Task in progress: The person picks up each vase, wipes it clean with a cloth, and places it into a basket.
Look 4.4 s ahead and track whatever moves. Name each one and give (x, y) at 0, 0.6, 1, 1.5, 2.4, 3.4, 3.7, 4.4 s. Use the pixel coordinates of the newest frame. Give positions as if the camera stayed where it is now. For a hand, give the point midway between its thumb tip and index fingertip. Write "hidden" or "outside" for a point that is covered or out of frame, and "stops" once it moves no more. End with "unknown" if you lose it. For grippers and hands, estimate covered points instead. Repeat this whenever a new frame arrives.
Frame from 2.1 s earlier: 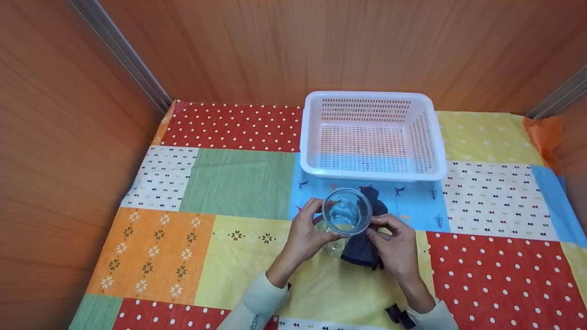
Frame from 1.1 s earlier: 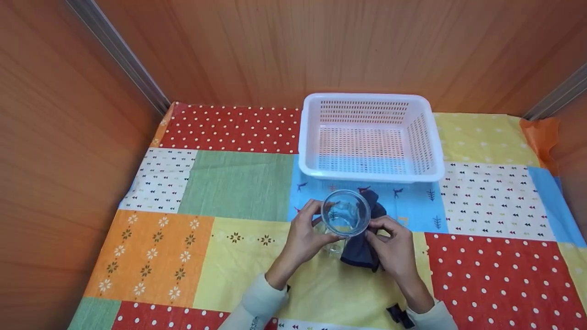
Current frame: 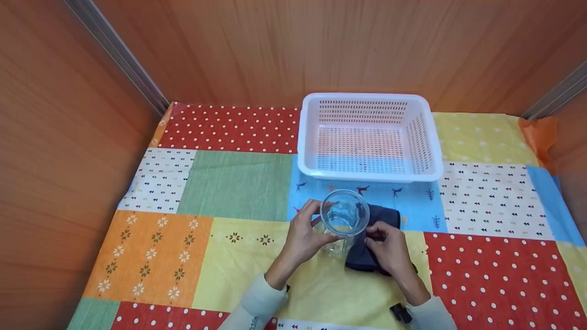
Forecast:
dark navy cloth: (369, 240) (369, 240) (369, 240) (365, 238) (360, 239) (357, 246) stops

